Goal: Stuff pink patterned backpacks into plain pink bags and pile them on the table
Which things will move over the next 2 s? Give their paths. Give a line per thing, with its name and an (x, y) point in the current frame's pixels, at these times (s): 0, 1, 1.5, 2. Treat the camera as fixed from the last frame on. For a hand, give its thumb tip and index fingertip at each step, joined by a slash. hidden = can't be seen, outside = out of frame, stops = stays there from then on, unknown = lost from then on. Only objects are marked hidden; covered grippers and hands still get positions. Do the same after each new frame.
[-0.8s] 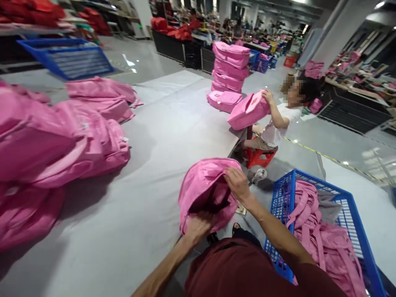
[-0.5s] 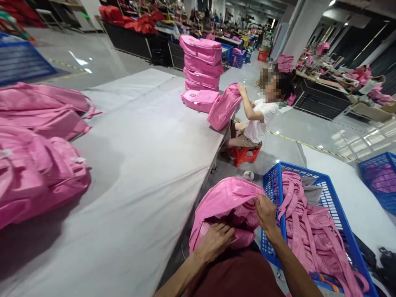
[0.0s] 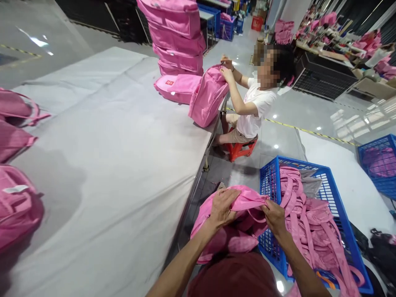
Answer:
pink backpack: (230, 221) (233, 210) (235, 216) (226, 215)
left hand: (235, 203)/(240, 191) (232, 179)/(228, 189) (234, 178)/(225, 188) (208, 195)/(208, 196)
right hand: (260, 201)/(262, 209) (245, 174)/(251, 184) (264, 188)/(258, 197) (247, 176)/(247, 190)

